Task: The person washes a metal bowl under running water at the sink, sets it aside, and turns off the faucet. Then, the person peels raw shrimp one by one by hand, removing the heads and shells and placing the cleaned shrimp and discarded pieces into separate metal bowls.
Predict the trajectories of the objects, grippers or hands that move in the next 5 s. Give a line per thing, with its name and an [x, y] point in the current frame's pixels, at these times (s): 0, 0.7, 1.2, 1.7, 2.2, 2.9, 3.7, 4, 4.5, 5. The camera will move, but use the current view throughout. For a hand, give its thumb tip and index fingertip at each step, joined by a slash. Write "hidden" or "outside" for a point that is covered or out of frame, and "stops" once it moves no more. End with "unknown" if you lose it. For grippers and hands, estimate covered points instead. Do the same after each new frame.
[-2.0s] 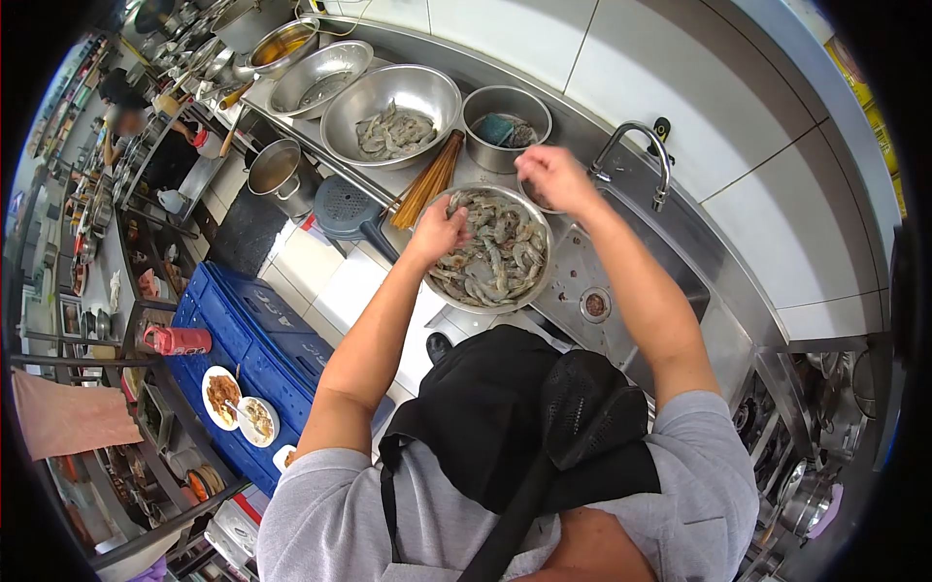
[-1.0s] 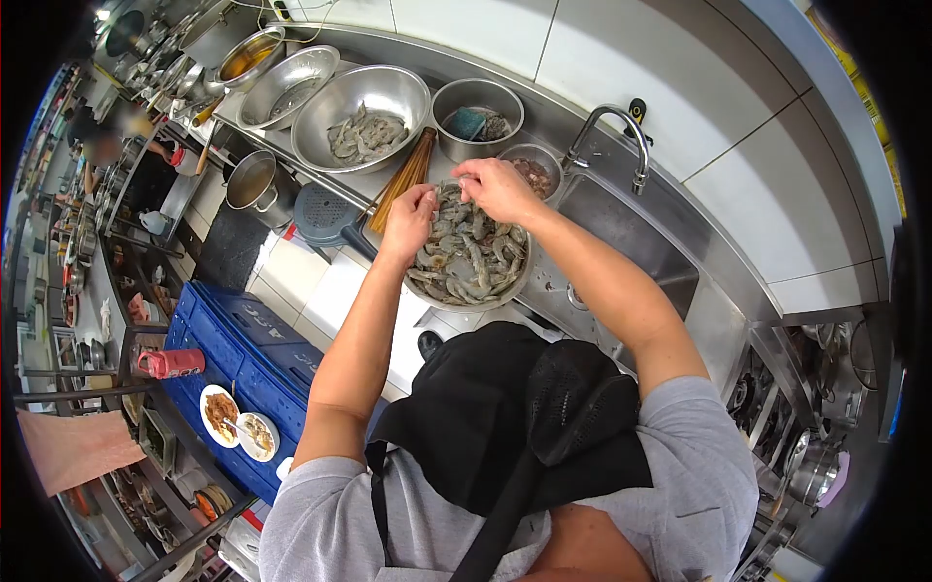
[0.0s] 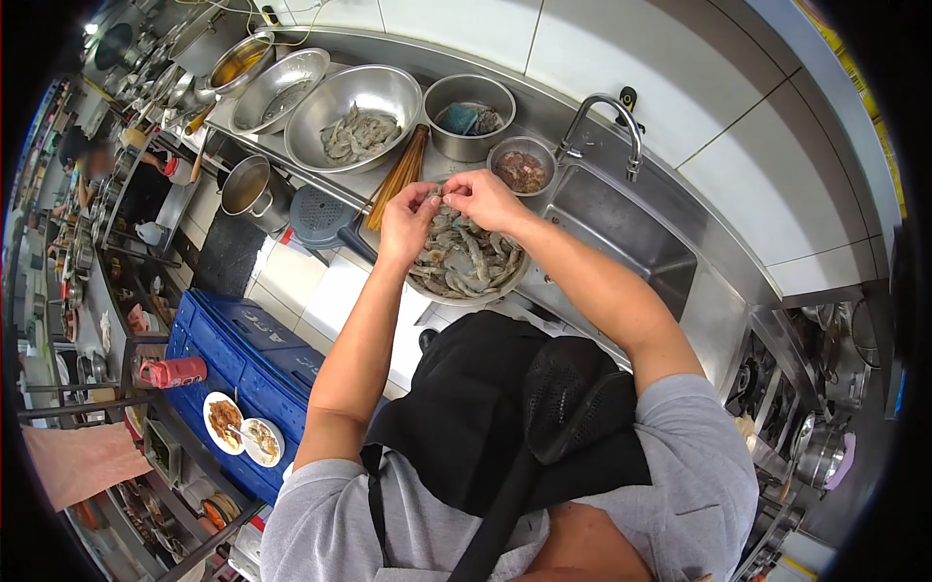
raw grey shrimp: hidden hidden hidden hidden hidden hidden [443, 163] [414, 149] [434, 145] [438, 150]
left hand: [437, 200]/[437, 191] [431, 190]/[436, 180] [427, 193]/[429, 189] [433, 192]/[434, 194] [332, 131]/[320, 127] [470, 255]/[478, 249] [438, 175]/[431, 159] [414, 162]/[403, 148] [426, 158]/[424, 148] [432, 160]/[427, 153]
right hand: [446, 200]/[446, 198] [437, 189]/[434, 189] [436, 192]/[439, 198] [476, 164]/[478, 161] [533, 155]/[534, 150] [520, 187]/[511, 174] [450, 170]/[447, 176] [477, 178]/[480, 187] [459, 146]/[453, 136] [447, 158]/[450, 160]

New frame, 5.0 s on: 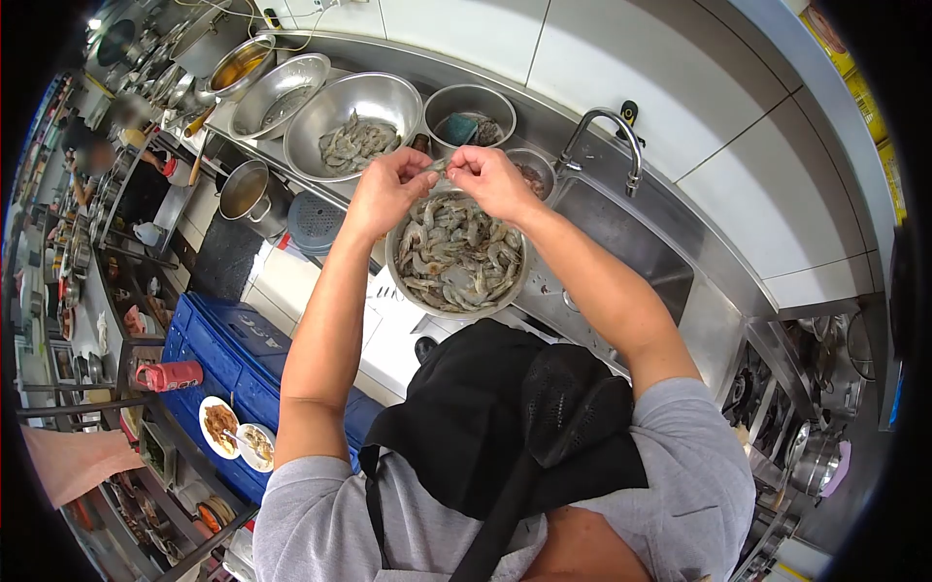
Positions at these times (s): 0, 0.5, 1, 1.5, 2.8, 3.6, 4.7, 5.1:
raw grey shrimp: [438, 166] [446, 197] [400, 202] hidden hidden hidden hidden hidden
raw grey shrimp: hidden hidden hidden hidden [462, 211] [466, 222] [433, 182] [438, 185]
left hand: [433, 176]/[427, 169] [448, 203]/[447, 208] [399, 181]/[408, 186] [417, 215]/[423, 211] [443, 192]/[439, 173] [467, 225]/[467, 218] [427, 188]/[430, 177] [439, 188]/[441, 185]
right hand: [447, 174]/[450, 176] [456, 195]/[458, 191] [529, 172]/[526, 165] [531, 178]/[525, 160] [466, 225]/[467, 213] [471, 218]/[473, 228] [446, 192]/[442, 175] [450, 180]/[451, 182]

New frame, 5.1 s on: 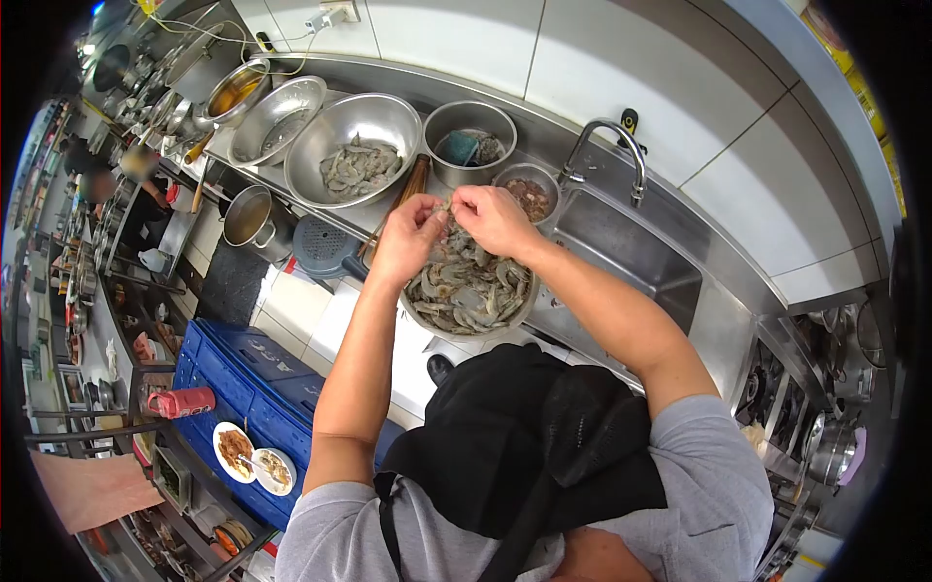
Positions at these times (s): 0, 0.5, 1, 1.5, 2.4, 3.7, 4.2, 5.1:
raw grey shrimp: [443, 210] [419, 235] hidden hidden hidden hidden hidden hidden
raw grey shrimp: hidden hidden hidden hidden hidden [467, 220] [477, 218] [598, 224]
left hand: [444, 213]/[446, 209] [425, 210]/[429, 211] [436, 262]/[430, 235] [446, 281]/[446, 268] [437, 281]/[436, 275] [464, 246]/[461, 219] [479, 248]/[476, 201] [604, 230]/[612, 225]
right hand: [455, 205]/[456, 206] [508, 177]/[508, 178] [520, 186]/[523, 183] [535, 214]/[517, 193] [488, 261]/[478, 250] [485, 228]/[486, 215] [489, 253]/[476, 238] [609, 244]/[618, 232]

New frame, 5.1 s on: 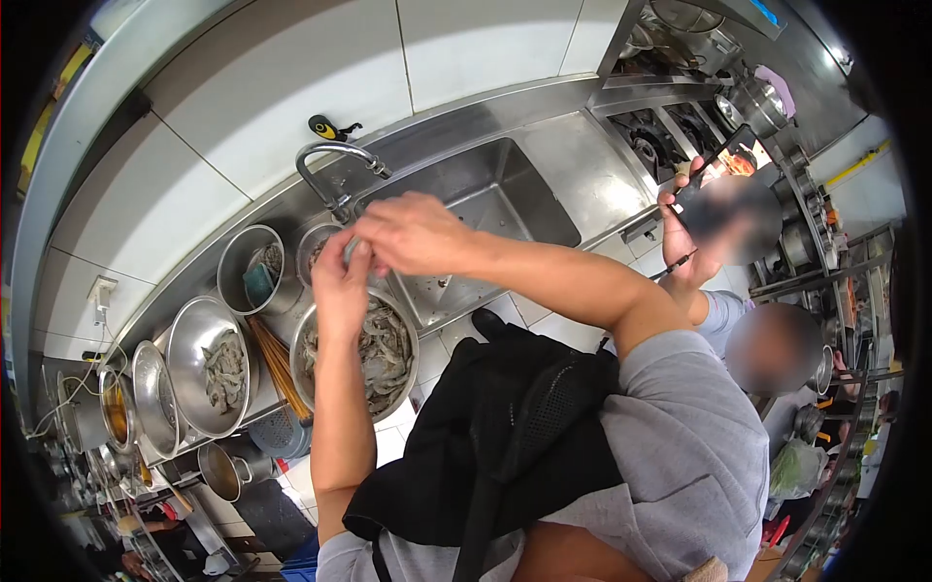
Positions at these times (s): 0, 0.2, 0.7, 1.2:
raw grey shrimp: [354, 247] [402, 208] [522, 170] [373, 195]
left hand: [364, 244]/[367, 230] [416, 202]/[421, 191] [543, 168]/[543, 153] [382, 185]/[381, 183]
right hand: [377, 249]/[369, 235] [428, 206]/[428, 198] [560, 181]/[554, 158] [392, 191]/[393, 182]

